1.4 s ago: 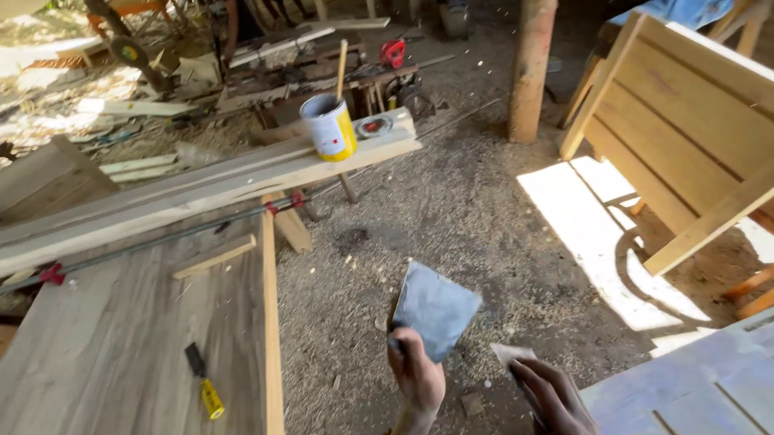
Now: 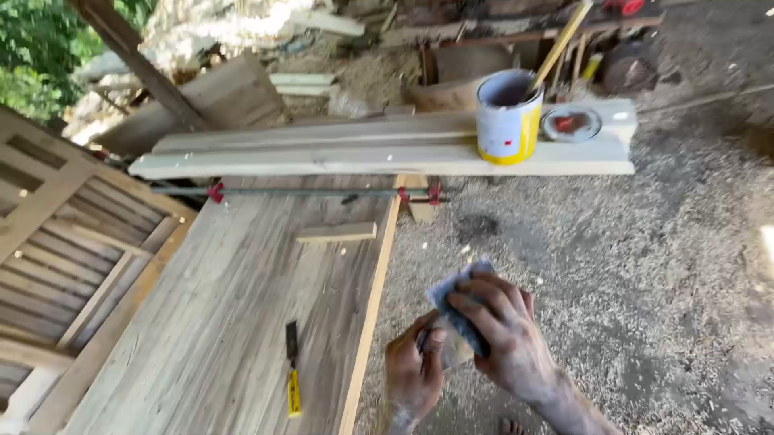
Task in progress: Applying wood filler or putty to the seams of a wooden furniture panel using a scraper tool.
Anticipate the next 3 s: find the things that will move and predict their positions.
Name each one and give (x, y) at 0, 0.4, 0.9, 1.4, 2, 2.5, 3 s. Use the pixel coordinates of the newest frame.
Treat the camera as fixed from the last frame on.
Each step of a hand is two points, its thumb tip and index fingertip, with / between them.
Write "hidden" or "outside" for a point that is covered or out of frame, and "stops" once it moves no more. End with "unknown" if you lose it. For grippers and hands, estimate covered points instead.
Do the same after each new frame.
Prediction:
wide metal putty scraper with black grip: (450, 346) (392, 311) (401, 350) (424, 344) (472, 373) (479, 331) (424, 212)
putty-coated metal scraper with black grip: (460, 300) (416, 356) (442, 273) (501, 343) (583, 341) (573, 333) (486, 228)
left hand: (437, 328)/(441, 316) (380, 304)/(396, 306) (377, 329)/(392, 324) (401, 322)/(413, 321) (465, 345)/(469, 351) (457, 319)/(468, 321) (418, 221)/(417, 223)
right hand: (471, 340)/(455, 297) (409, 351)/(394, 333) (449, 262)/(445, 252) (504, 343)/(513, 333) (589, 335)/(588, 321) (593, 328)/(589, 325) (501, 231)/(503, 238)

